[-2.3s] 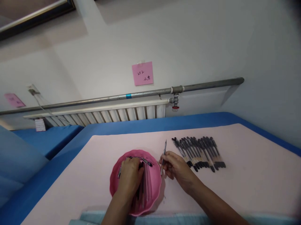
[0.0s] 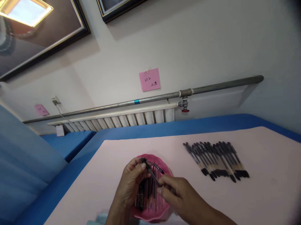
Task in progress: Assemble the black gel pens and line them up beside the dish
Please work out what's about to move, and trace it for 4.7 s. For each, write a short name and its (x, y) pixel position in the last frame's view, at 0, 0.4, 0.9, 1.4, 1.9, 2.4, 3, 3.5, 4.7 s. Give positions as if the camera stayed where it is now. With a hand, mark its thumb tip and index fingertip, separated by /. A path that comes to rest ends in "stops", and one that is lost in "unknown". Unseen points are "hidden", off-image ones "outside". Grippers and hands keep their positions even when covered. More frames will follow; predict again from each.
black gel pen: (158, 182) (160, 184) (163, 183) (166, 172) (169, 170) (176, 165) stops
black pen cap: (144, 162) (146, 162) (153, 165) (132, 165) hidden hidden hidden hidden hidden
left hand: (147, 164)/(145, 162) (150, 165)/(149, 162) (157, 168)/(155, 168) (137, 166)/(137, 167) (137, 178)/(141, 174) (143, 182)/(146, 176) (144, 176)/(143, 175) (145, 174)/(146, 177) (138, 168)/(144, 167)
right hand: (159, 188)/(165, 195) (159, 185)/(163, 193) (160, 181)/(163, 188) (164, 169)/(166, 177) (167, 167)/(169, 175) (174, 159)/(173, 165) (174, 160)/(173, 164) (174, 159)/(171, 162) (173, 159)/(170, 162)

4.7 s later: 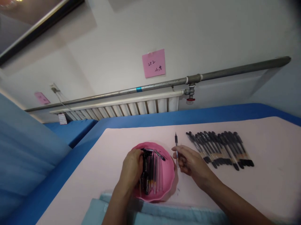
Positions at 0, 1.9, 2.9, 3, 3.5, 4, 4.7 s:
black gel pen: (177, 153) (177, 151) (176, 152) (179, 149) (181, 147) (179, 148) (178, 148)
black pen cap: hidden hidden hidden (149, 151) (149, 150) (131, 143) hidden
left hand: (140, 155)/(146, 153) (148, 154)/(149, 150) (150, 154)/(150, 153) (153, 153)/(154, 152) (153, 153)/(151, 151) (135, 143)/(132, 142) (136, 149)/(138, 146)
right hand: (176, 147)/(173, 150) (175, 148)/(176, 155) (174, 149)/(177, 156) (176, 146)/(178, 153) stops

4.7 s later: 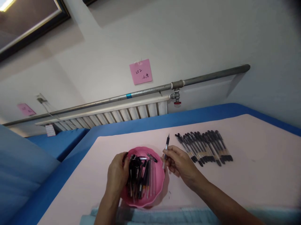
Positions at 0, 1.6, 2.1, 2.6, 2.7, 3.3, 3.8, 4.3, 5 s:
black gel pen: (166, 151) (166, 151) (165, 151) (165, 152) (165, 152) (167, 150) (167, 152) (152, 169) (152, 171)
left hand: (128, 156)/(129, 153) (134, 162)/(139, 158) (137, 157)/(141, 157) (133, 162)/(137, 161) (133, 163)/(137, 161) (143, 157)/(140, 156) (146, 158)/(143, 156) (136, 153)/(135, 152) (138, 154)/(138, 154)
right hand: (163, 150)/(167, 155) (163, 151)/(165, 158) (162, 152)/(166, 158) (163, 152)/(166, 158) (163, 152)/(166, 158) (164, 149)/(165, 151) (163, 151)/(163, 154) (151, 170)/(151, 178) (151, 172)/(149, 179)

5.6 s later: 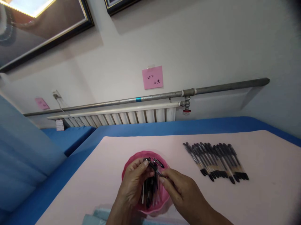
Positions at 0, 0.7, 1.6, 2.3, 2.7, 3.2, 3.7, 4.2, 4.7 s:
black gel pen: (163, 176) (163, 174) (160, 174) (160, 173) (160, 174) (159, 178) (175, 161) stops
black pen cap: (148, 161) (148, 161) (147, 161) (148, 161) (148, 161) (148, 162) (141, 163) (136, 164) (131, 164)
left hand: (150, 160)/(150, 162) (148, 157)/(147, 160) (146, 156)/(145, 160) (147, 157)/(146, 159) (146, 156)/(145, 159) (147, 158)/(147, 161) (137, 156)/(136, 166) (154, 173)/(152, 173) (133, 165)/(135, 168)
right hand: (161, 177)/(161, 184) (161, 176)/(159, 172) (161, 173)/(160, 180) (161, 169)/(160, 180) (160, 171)/(161, 181) (157, 176)/(159, 183) (171, 160)/(179, 166) stops

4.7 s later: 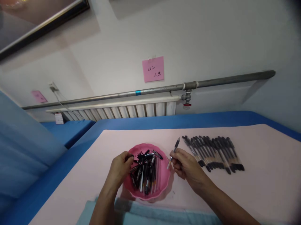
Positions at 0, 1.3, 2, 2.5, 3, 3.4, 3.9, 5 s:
black gel pen: (174, 153) (172, 152) (170, 160) (171, 159) (172, 160) (172, 160) (175, 152) (175, 153)
black pen cap: (130, 156) (123, 154) (122, 151) (122, 148) (124, 148) (124, 150) (143, 154) hidden
left hand: (133, 156)/(135, 159) (125, 156)/(126, 157) (126, 151)/(125, 155) (125, 148)/(126, 150) (127, 148)/(127, 150) (126, 150)/(127, 152) (149, 156)/(148, 157) (159, 165)/(159, 165)
right hand: (170, 153)/(176, 158) (166, 154)/(169, 159) (165, 161)/(162, 156) (167, 159)/(163, 156) (167, 160)/(163, 155) (167, 160)/(163, 158) (175, 148)/(173, 149) (173, 151)/(169, 152)

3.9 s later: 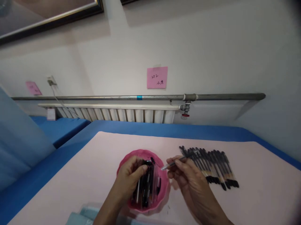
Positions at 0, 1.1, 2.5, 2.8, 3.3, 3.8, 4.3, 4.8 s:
black gel pen: (175, 163) (176, 164) (175, 165) (176, 164) (176, 163) (174, 169) (181, 161) (188, 166)
black pen cap: (141, 162) hidden hidden hidden hidden hidden (138, 157) (103, 180)
black pen end plug: hidden (157, 175) (155, 172) (159, 174) (162, 174) (175, 176) (185, 178) (195, 179)
left hand: (147, 165)/(146, 167) (158, 176)/(158, 176) (156, 167)/(157, 175) (161, 175)/(154, 180) (164, 172)/(157, 180) (172, 178)/(170, 188) (140, 159)/(144, 161) (106, 183)/(108, 180)
right hand: (175, 159)/(173, 160) (173, 162)/(169, 163) (172, 164)/(168, 163) (171, 161)/(170, 168) (172, 161)/(172, 168) (171, 163)/(174, 171) (183, 163)/(181, 162) (195, 161)/(192, 163)

